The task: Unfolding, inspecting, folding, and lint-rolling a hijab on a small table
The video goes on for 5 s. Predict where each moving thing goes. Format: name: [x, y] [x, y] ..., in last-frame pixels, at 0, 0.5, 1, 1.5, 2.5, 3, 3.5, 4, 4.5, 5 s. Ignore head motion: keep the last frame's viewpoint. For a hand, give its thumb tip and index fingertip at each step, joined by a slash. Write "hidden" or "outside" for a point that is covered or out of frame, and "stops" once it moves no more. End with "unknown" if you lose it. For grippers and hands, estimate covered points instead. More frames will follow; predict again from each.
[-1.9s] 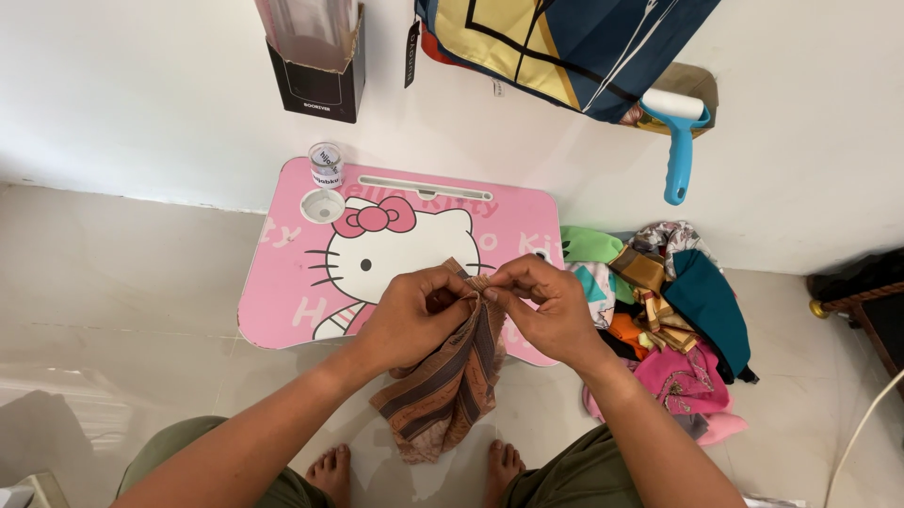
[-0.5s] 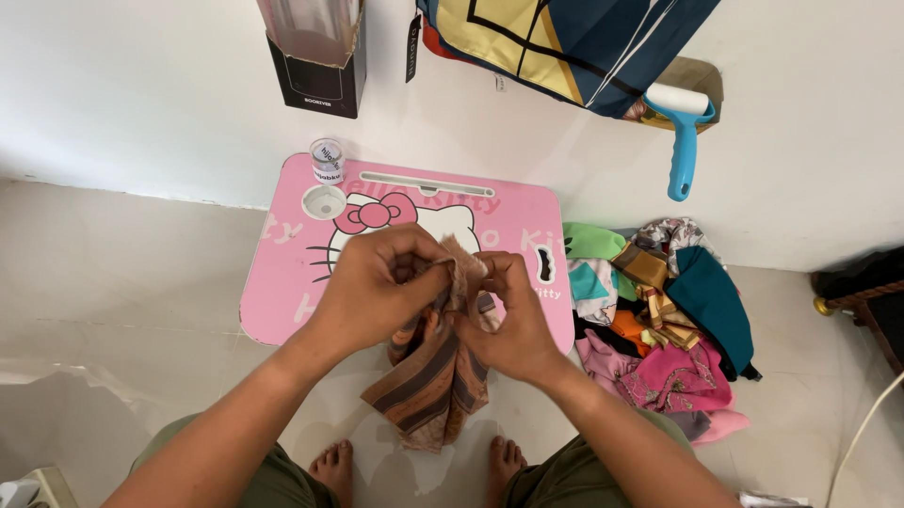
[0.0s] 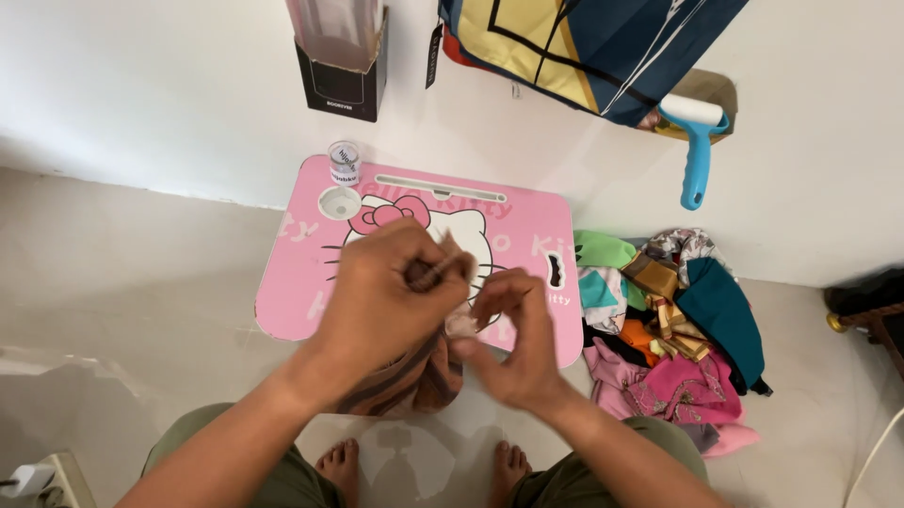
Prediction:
brown patterned hijab: [421, 370] [413, 358] [422, 396] [418, 378] [389, 308] [428, 345] [430, 345] stops
left hand: [454, 270]/[444, 269] [435, 263]/[421, 261] [484, 308]/[475, 296] [449, 265]/[431, 278] [331, 197]/[333, 191] [473, 295]/[480, 291] [477, 301]/[479, 297] [479, 295]/[470, 296] [479, 309]/[475, 302] [477, 285]/[479, 296]
right hand: [453, 338]/[488, 294] [489, 289]/[493, 286] [466, 309]/[471, 308] [442, 337]/[445, 312] [550, 343]/[553, 334] [476, 297]/[486, 274] [490, 284]/[486, 284] [493, 284]/[491, 289] stops

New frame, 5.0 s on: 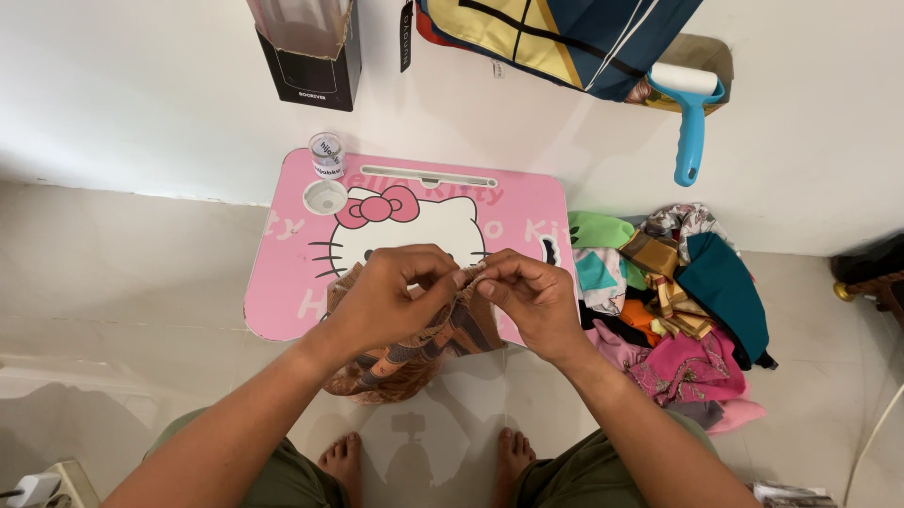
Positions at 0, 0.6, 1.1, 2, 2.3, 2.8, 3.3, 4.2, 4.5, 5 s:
brown patterned hijab: [421, 347] [419, 346] [422, 346] [421, 344] [422, 347] [423, 348] [455, 314] [548, 332] [560, 332] [587, 306]
left hand: [460, 281]/[463, 292] [453, 277]/[457, 272] [459, 280]/[462, 276] [462, 283]/[464, 279] [472, 303]/[469, 286] [465, 294]/[466, 286] [478, 329]/[469, 277] [392, 363]/[423, 343] [447, 332]/[459, 316] [437, 351]/[441, 329]
right hand: [480, 284]/[482, 282] [475, 286]/[476, 282] [477, 282]/[479, 278] [480, 281]/[486, 280] [477, 284]/[487, 282] [476, 285]/[481, 278] [518, 255]/[524, 245] [736, 201]/[750, 199] [697, 207]/[715, 208] [899, 144]/[872, 124]

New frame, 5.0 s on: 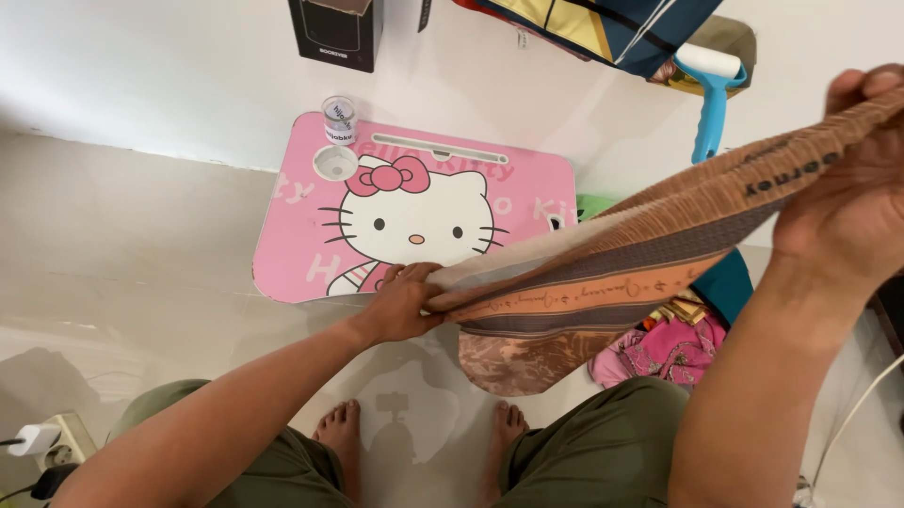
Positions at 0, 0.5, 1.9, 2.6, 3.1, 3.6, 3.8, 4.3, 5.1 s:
brown patterned hijab: [600, 275] [577, 279] [583, 274] [576, 268] [567, 265] [569, 266] [569, 267] [570, 268] [510, 225]
left hand: [443, 319]/[447, 299] [413, 263]/[394, 305] [404, 289]/[413, 286] [399, 255]/[388, 265] [377, 252]/[380, 243] [386, 253]/[385, 256] [373, 250]/[385, 246] [359, 268]/[390, 270] [251, 132]/[245, 123]
right hand: outside/[901, 97] [888, 145]/[885, 136] [840, 152]/[856, 152] [822, 151]/[842, 153] [838, 161]/[855, 158] [856, 162]/[869, 158] [852, 162]/[869, 159] [852, 163]/[869, 158] [876, 162]/[898, 164]

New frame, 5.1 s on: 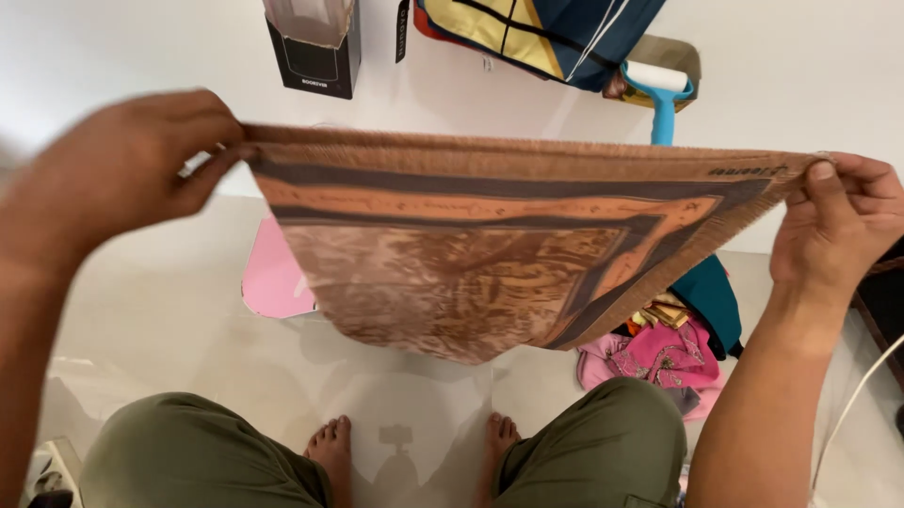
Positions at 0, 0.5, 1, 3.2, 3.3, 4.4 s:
brown patterned hijab: [480, 233] [386, 187] [462, 223] [412, 181] [398, 186] [414, 217]
left hand: [240, 155]/[235, 148] [337, 426]/[334, 403] [129, 65]/[102, 55] [50, 336]/[58, 310] [99, 361]/[105, 336] [288, 404]/[217, 358]
right hand: [811, 164]/[830, 165] [803, 140]/[816, 132] [872, 130]/[880, 123] [872, 121]/[884, 120] [867, 121]/[882, 118] [725, 293]/[732, 287]

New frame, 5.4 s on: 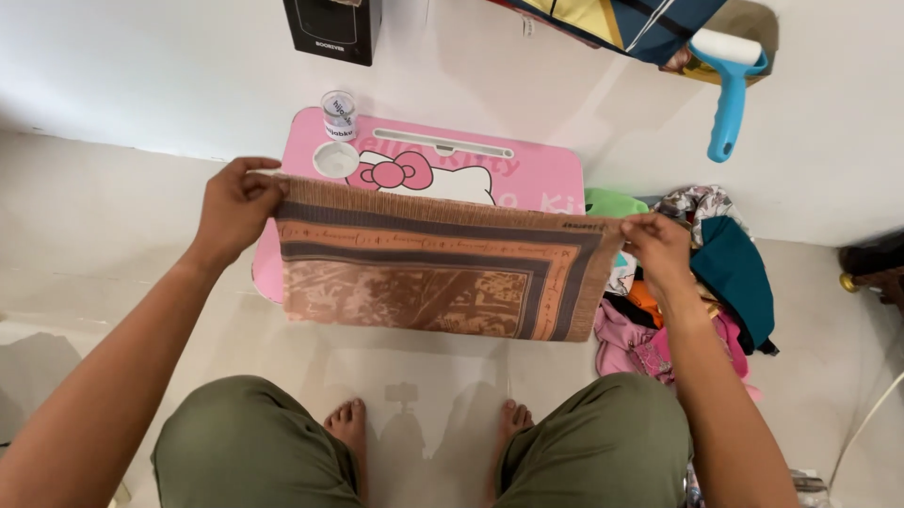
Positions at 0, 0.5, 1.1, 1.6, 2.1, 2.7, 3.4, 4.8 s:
brown patterned hijab: [438, 265] [436, 272] [439, 269] [438, 266] [447, 116] [435, 219] stops
left hand: [281, 193]/[279, 170] [314, 193]/[313, 182] [329, 198]/[330, 174] [318, 187]/[320, 177] [267, 84]/[262, 63] [288, 280]/[288, 257] [297, 273]/[293, 259] [309, 261]/[286, 250]
right hand: [621, 226]/[624, 222] [584, 231]/[587, 225] [579, 218]/[588, 205] [566, 223]/[568, 215] [652, 144]/[658, 137] [582, 279]/[576, 263] [352, 281]/[352, 260] [547, 273]/[551, 235]

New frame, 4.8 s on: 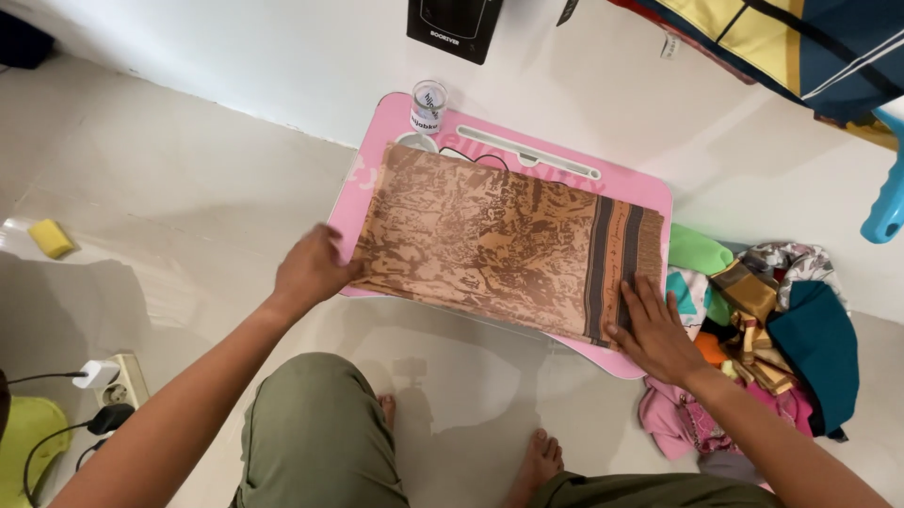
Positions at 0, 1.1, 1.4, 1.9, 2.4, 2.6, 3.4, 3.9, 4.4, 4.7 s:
blue lint roller: [890, 183] [890, 183] [890, 183] [890, 183] [890, 183] outside [438, 290] [669, 381] [627, 297] [635, 217]
left hand: [365, 265]/[345, 246] [428, 189]/[413, 144] [420, 276]/[420, 224] [376, 272]/[375, 227] [376, 256]/[374, 220] [363, 262]/[362, 224] [355, 284]/[340, 231] [358, 288]/[349, 233] [485, 363]/[506, 310] [480, 353]/[500, 307]
right hand: [608, 326]/[621, 284] [611, 224]/[644, 203] [584, 277]/[621, 250] [629, 306]/[664, 288] outside [899, 202]/outside [468, 297]/[459, 276] [694, 387]/[693, 362] [624, 315]/[632, 300] [632, 231]/[642, 217]

